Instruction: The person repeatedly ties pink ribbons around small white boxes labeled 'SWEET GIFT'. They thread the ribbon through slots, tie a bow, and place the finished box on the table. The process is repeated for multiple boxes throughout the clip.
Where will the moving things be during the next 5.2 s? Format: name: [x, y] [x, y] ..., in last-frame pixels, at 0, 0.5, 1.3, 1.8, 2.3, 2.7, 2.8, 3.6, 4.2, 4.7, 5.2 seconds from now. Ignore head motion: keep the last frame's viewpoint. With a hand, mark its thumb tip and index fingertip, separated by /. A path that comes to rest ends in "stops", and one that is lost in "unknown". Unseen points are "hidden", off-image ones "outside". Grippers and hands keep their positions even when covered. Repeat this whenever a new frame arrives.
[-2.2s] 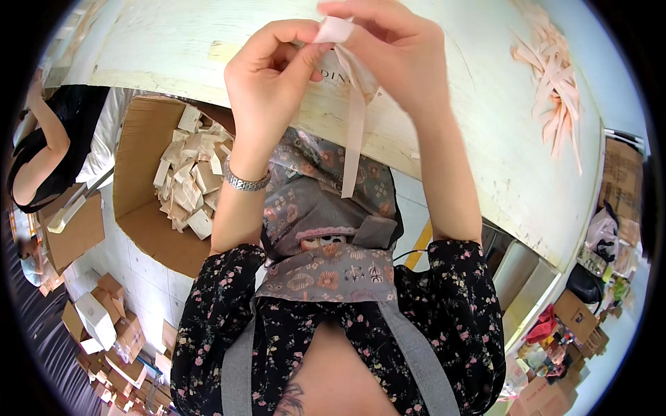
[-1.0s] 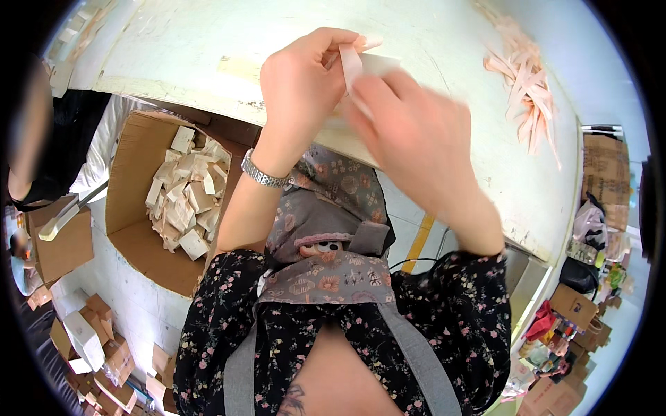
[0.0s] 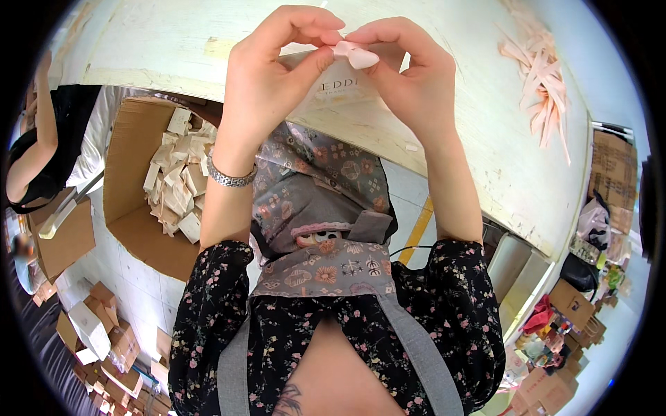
white gift box: [341, 83] [336, 82] [343, 76] [344, 76] [338, 68] [345, 76] [345, 75] hidden hidden hidden hidden
white gift box: hidden hidden hidden hidden hidden hidden hidden hidden outside [316, 33] [342, 58]
left hand: [327, 50]/[321, 25] [341, 48]/[341, 35] [298, 44]/[294, 40] [323, 56]/[309, 51] [316, 35]/[303, 23] [315, 44]/[313, 39] [313, 43]/[311, 40] [105, 195]/[86, 182] [226, 7]/outside [261, 32]/[260, 25] [285, 36]/[302, 22]
right hand: [353, 52]/[355, 39] [355, 48]/[359, 37] [387, 40]/[390, 44] [402, 34]/[399, 41] [389, 35]/[389, 35] [395, 32]/[394, 38] [399, 31]/[397, 37] unknown

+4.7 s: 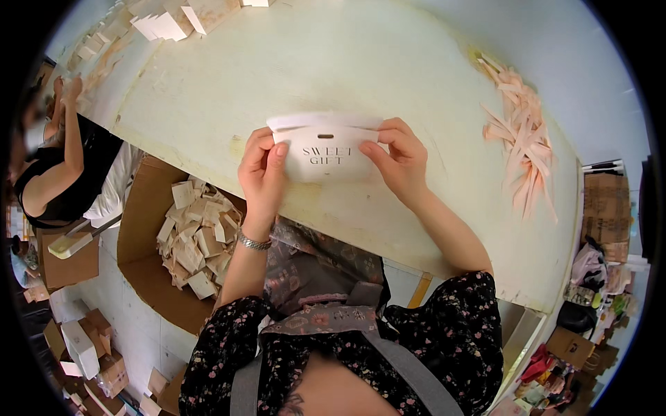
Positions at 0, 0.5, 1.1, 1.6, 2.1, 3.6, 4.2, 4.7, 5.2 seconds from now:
white gift box: [326, 151] [345, 171] [349, 179] [323, 159] [333, 157] [323, 179] [335, 186] [348, 196] [314, 167]
pink ribbon: hidden hidden hidden [440, 94] [347, 160] [290, 146] [359, 111] [332, 205] [295, 158]
bunch of pink ribbons: hidden hidden hidden [432, 113] [438, 137] stops
left hand: [284, 146]/[284, 139] [302, 150]/[315, 141] [322, 176]/[327, 157] [301, 162]/[300, 142] [320, 167]/[321, 140] [159, 116]/[175, 111] [349, 137]/[337, 132] [327, 170]/[337, 166] [297, 182]/[294, 171]
right hand: [358, 153]/[369, 127] [369, 143]/[357, 131] [488, 91]/[489, 87] [434, 87]/[430, 88] [345, 166]/[337, 176] [316, 163]/[318, 134] [354, 88]/[357, 105] [362, 131]/[347, 137] [337, 94]/[321, 87]

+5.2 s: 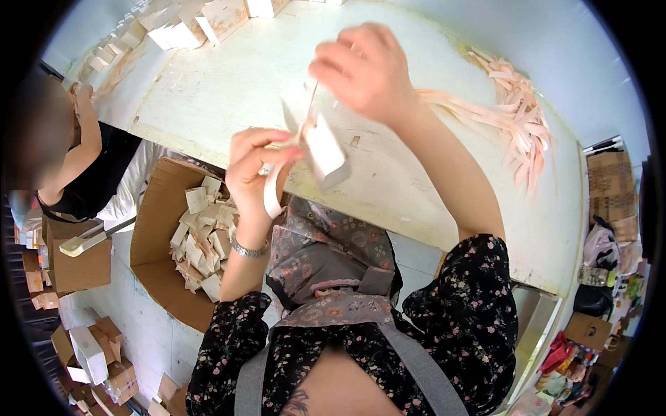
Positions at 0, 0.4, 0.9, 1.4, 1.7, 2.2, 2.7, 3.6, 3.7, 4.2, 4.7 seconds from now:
white gift box: [317, 140] [348, 117] [344, 129] [328, 181] [326, 183] [339, 178] [333, 180] [325, 168] [321, 167] [306, 167] [301, 167]
pink ribbon: [300, 133] [343, 115] [342, 123] [330, 168] [328, 164] [326, 172] [327, 167] [330, 157] [327, 154] [333, 192] [323, 170]
left hand: [302, 160]/[299, 147] [311, 107]/[302, 71] [321, 121]/[317, 86] [302, 166]/[289, 151] [305, 172]/[304, 163] [317, 172]/[311, 175] [302, 142]/[287, 150] [290, 124]/[280, 113] [280, 145]/[270, 141] [308, 184]/[317, 185] [319, 180]/[324, 171]
right hand: [335, 75]/[320, 69] [371, 134]/[405, 89] [372, 154]/[399, 116] [359, 177]/[359, 168] [353, 172]/[353, 165] [338, 181]/[343, 176] [343, 183]/[345, 182] [343, 170]/[344, 170] [350, 169]/[352, 168] [330, 163]/[315, 150] [322, 153]/[316, 151]

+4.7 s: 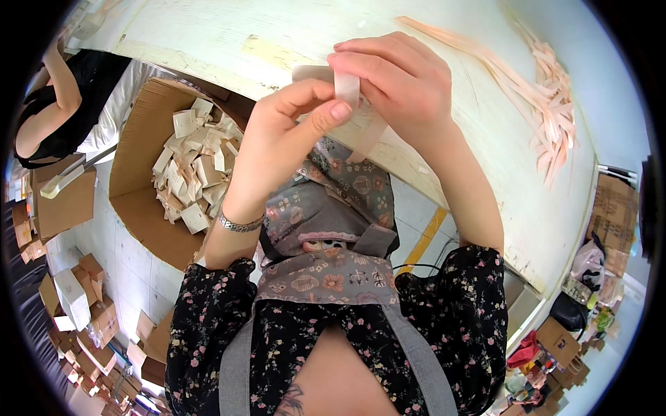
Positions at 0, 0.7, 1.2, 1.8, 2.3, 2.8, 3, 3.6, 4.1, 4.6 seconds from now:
white gift box: [317, 79] [366, 95] [371, 91] [397, 83] [368, 96] [357, 89] [358, 91] [361, 92] [362, 97] [280, 82]
pink ribbon: [348, 88] [359, 56] [365, 59] [378, 66] [370, 51] [373, 63] [374, 62] [363, 65] [372, 73] [289, 61]
left hand: [339, 102]/[346, 93] [346, 77]/[355, 67] [353, 66]/[336, 44] [362, 62]/[377, 44] [357, 55]/[361, 38] [355, 67]/[360, 38] [358, 71]/[361, 47] [343, 63]/[336, 56] [318, 61]/[313, 55] [230, 68]/[226, 67]
right hand: [347, 69]/[342, 64] [363, 52]/[360, 45] [393, 63]/[401, 60] [374, 87]/[387, 74] [382, 59]/[388, 53] [373, 66]/[373, 52] [377, 67]/[381, 60] [389, 74]/[393, 73] [424, 76]/[426, 77] [330, 44]/[335, 48]

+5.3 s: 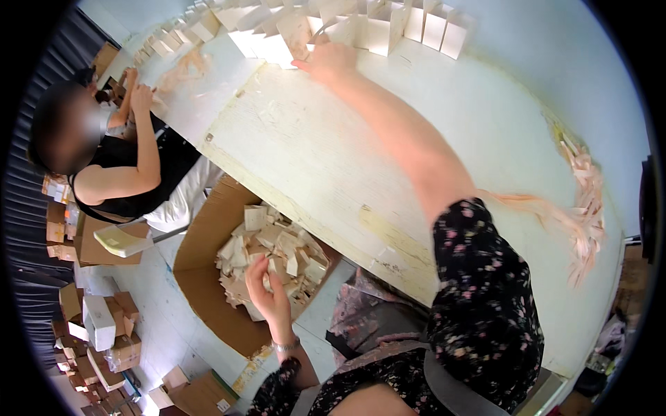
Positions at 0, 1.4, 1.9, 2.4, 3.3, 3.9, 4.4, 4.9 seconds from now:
white gift box: [300, 40] [445, 247] [449, 275] [446, 276] [479, 273] [480, 281] [479, 282] [467, 295]
bunch of pink ribbons: [520, 203] [520, 203] [520, 203] [520, 203] [488, 228] [476, 234] [469, 232] [485, 247]
left hand: [272, 272]/[266, 262] [418, 228]/[419, 207] [421, 257]/[431, 243] [434, 275]/[440, 258] [487, 248]/[487, 245] [474, 270]/[477, 264] [475, 271]/[478, 265] [462, 279]/[467, 275]
right hand: [301, 67]/[324, 52] [475, 232]/[471, 218] [475, 272]/[467, 261] [465, 265]/[457, 253] [497, 233]/[494, 229] [512, 210]/[513, 208] [487, 248]/[484, 239] [528, 185]/[528, 185]

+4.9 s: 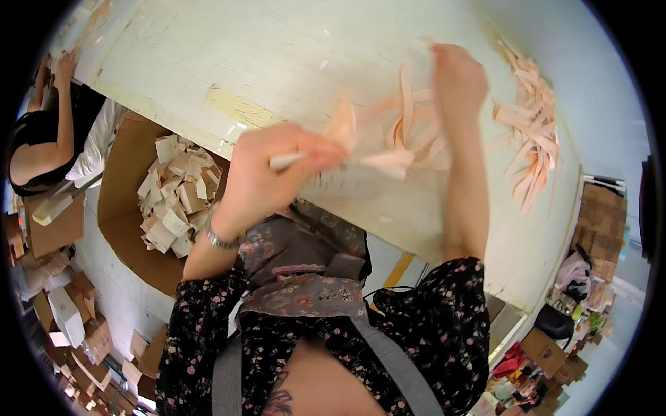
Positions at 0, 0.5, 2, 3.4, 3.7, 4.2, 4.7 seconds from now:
white gift box: [338, 175] [341, 156] [302, 116] [284, 128] [281, 131] [275, 131] [275, 132]
bunch of pink ribbons: [385, 130] [396, 118] [418, 143] stops
pink ribbon: hidden hidden [526, 60] [356, 147] [351, 107] [298, 137] [306, 137]
left hand: [326, 151]/[332, 145] [332, 139]/[338, 131] [296, 124]/[291, 99] [264, 124]/[269, 92] [270, 117]/[272, 92] [279, 119]/[277, 98] [280, 121]/[288, 102]
right hand: [434, 52]/[437, 54] [381, 94]/[366, 98] [534, 63]/[528, 57] [327, 111]/[322, 104] [314, 96]/[318, 93] [297, 122]/[298, 132] [298, 115]/[299, 123]

